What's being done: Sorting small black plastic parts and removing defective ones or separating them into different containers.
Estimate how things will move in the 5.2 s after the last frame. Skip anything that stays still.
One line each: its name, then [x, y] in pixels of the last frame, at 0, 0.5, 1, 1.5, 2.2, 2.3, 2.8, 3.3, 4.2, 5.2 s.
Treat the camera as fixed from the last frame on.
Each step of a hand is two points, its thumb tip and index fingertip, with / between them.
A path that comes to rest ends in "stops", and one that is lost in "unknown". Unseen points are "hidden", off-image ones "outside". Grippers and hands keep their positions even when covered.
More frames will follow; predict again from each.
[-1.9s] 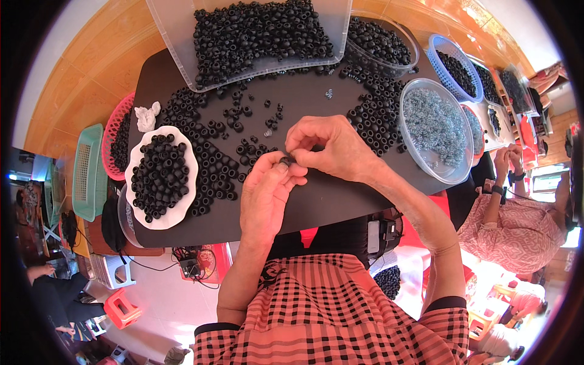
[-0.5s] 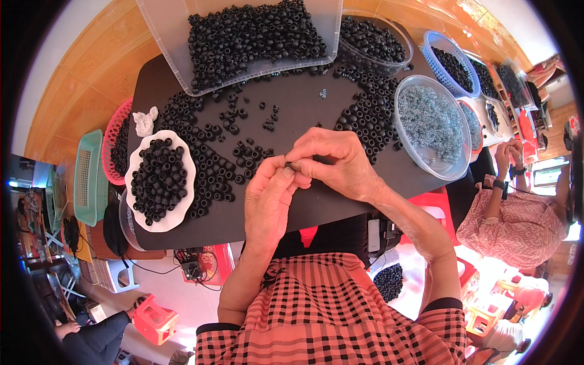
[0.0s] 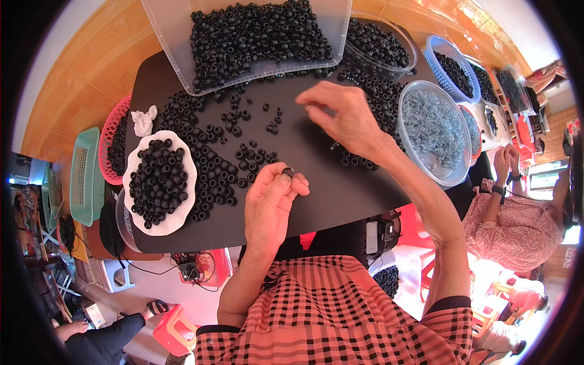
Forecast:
round black plastic cap: [288, 172] [289, 174] [295, 170] [297, 170] [301, 174] [300, 172] [303, 174] [303, 164] [303, 170] hidden
small black plastic plug: hidden [292, 124] [305, 170] [305, 165] hidden hidden hidden hidden hidden hidden
left hand: [281, 177]/[289, 168] [282, 179]/[291, 168] [283, 175]/[300, 162] [289, 174]/[300, 163] [290, 174]/[304, 167] [290, 173]/[304, 165] [291, 175]/[305, 163] [292, 171]/[306, 158] [286, 170]/[303, 161] [293, 172]/[307, 162]
right hand: [311, 110]/[303, 103] [297, 129]/[290, 123] [309, 167]/[301, 165] [313, 162]/[305, 158] [314, 175]/[305, 167] [312, 176]/[301, 165] [306, 179]/[300, 164] [308, 174]/[299, 148] [307, 173]/[305, 152] [255, 119]/[248, 110]

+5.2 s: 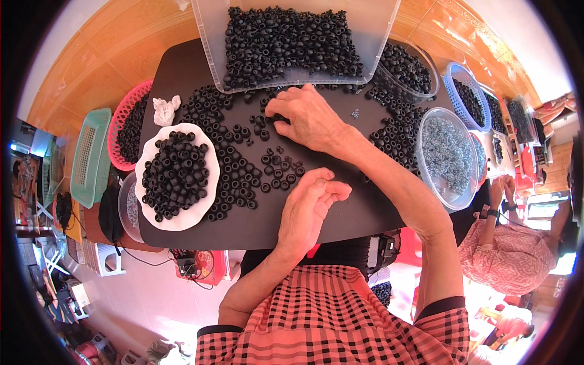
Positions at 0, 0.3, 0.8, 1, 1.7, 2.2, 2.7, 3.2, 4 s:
round black plastic cap: [271, 119] [322, 148] [341, 188] [342, 187] [336, 186] [334, 183] [331, 181] [331, 187] [335, 185]
small bluish spring: hidden hidden hidden hidden hidden [336, 127] [335, 135] [330, 185] hidden
right hand: [281, 125]/[276, 115] [321, 154]/[319, 141] [337, 194]/[337, 183] [338, 194]/[339, 183] [354, 116]/[350, 111] [345, 121]/[341, 119] [341, 138]/[334, 132] [342, 179]/[341, 177] [358, 103]/[351, 96]

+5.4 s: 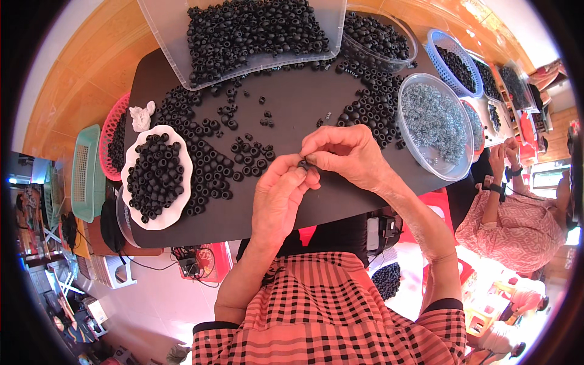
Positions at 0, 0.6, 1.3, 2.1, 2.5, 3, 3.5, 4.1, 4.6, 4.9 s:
left hand: [297, 170]/[307, 160] [297, 168]/[309, 161] [300, 172]/[308, 160] [299, 171]/[312, 162] [298, 171]/[312, 162] [301, 167]/[319, 157] [297, 169]/[314, 158] [296, 168]/[320, 169] [300, 170]/[324, 173] [306, 173]/[325, 177]
right hand: [312, 155]/[307, 154] [313, 159]/[304, 153] [318, 168]/[308, 155] [312, 174]/[309, 154] [311, 175]/[307, 154] [310, 175]/[308, 153] [307, 177]/[305, 155] [387, 26]/[391, 19] [282, 81]/[276, 77] [274, 82]/[272, 82]

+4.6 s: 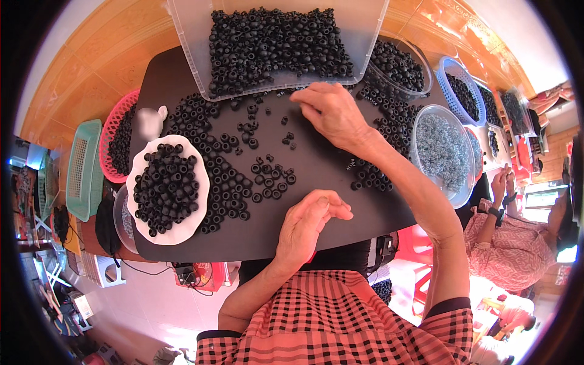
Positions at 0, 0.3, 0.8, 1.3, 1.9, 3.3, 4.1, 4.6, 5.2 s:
round black plastic cap: [253, 143] [253, 143] [253, 143] [253, 143] [309, 147] [317, 185] [322, 192] [324, 196] [327, 202]
left hand: [321, 199]/[341, 202] [325, 202]/[341, 205] [325, 200]/[341, 203] [326, 202]/[341, 202] [304, 193]/[315, 183] [306, 187]/[313, 172] [315, 192]/[318, 184] [316, 197]/[322, 192] [319, 204]/[320, 197]
right hand: [305, 105]/[299, 100] [294, 104]/[292, 104] [327, 133]/[329, 130] [264, 135]/[255, 133] [312, 153]/[297, 138] [325, 191]/[322, 179] [331, 194]/[334, 188] [333, 206]/[337, 196] [333, 208]/[340, 198]

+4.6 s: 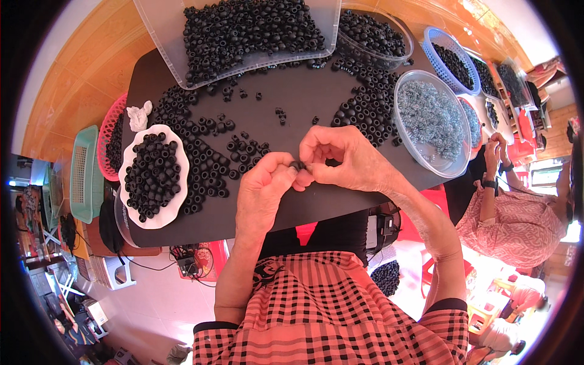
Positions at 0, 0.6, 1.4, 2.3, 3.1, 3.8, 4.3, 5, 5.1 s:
round black plastic cap: [296, 166] [298, 171] [296, 180] [301, 182] [304, 182] [304, 180] [304, 184] [289, 174] [290, 172]
small black plastic plug: hidden hidden hidden hidden [312, 182] [312, 180] [307, 171] [301, 160] [300, 158]
left hand: [293, 169]/[300, 164] [295, 176]/[297, 169] [296, 183]/[301, 177] [302, 190]/[301, 178] [304, 192]/[304, 174] [304, 187]/[304, 172] [298, 191]/[300, 181] [286, 178]/[294, 168] [287, 178]/[295, 169]
right hand: [308, 177]/[312, 166] [309, 179]/[315, 168] [311, 187]/[300, 178] [314, 187]/[317, 180] [320, 189]/[315, 180] [317, 182]/[315, 176] [319, 187]/[319, 183] [311, 162]/[309, 154] [328, 148]/[324, 139]

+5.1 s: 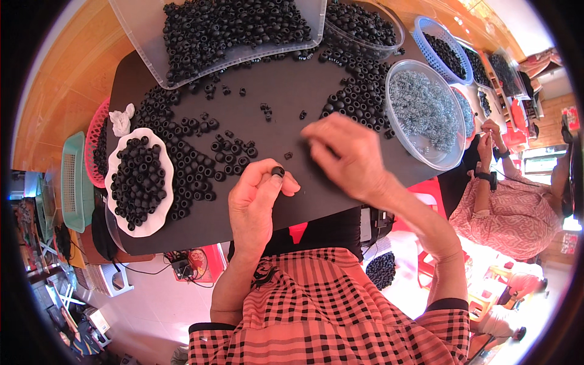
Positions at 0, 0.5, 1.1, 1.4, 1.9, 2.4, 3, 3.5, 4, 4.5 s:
round black plastic cap: [277, 172] [278, 172] [272, 168] [272, 166] [263, 166] [261, 165] [256, 164] [261, 164] [266, 165] [269, 166]
small black plastic plug: [288, 155] [288, 155] [288, 155] [288, 155] [288, 155] hidden hidden [287, 146] [274, 163] [274, 165]
small bluish spring: [315, 129] [315, 129] [288, 137] [276, 164] hidden hidden hidden hidden hidden hidden
left hand: [274, 178]/[283, 167] [276, 178]/[283, 167] [267, 172]/[276, 160] [265, 173]/[277, 159] [256, 173]/[267, 159] [254, 170]/[266, 160] [249, 171]/[260, 157] [253, 169]/[266, 158] [258, 172]/[272, 158] [263, 172]/[272, 158]
right hand: [317, 144]/[312, 135] [319, 131]/[313, 127] [297, 138]/[293, 132] [284, 170]/[280, 160] [296, 153]/[290, 146] [296, 154]/[290, 148] [298, 138]/[292, 131] [290, 153]/[284, 147] [285, 162]/[273, 158] [284, 163]/[276, 159]

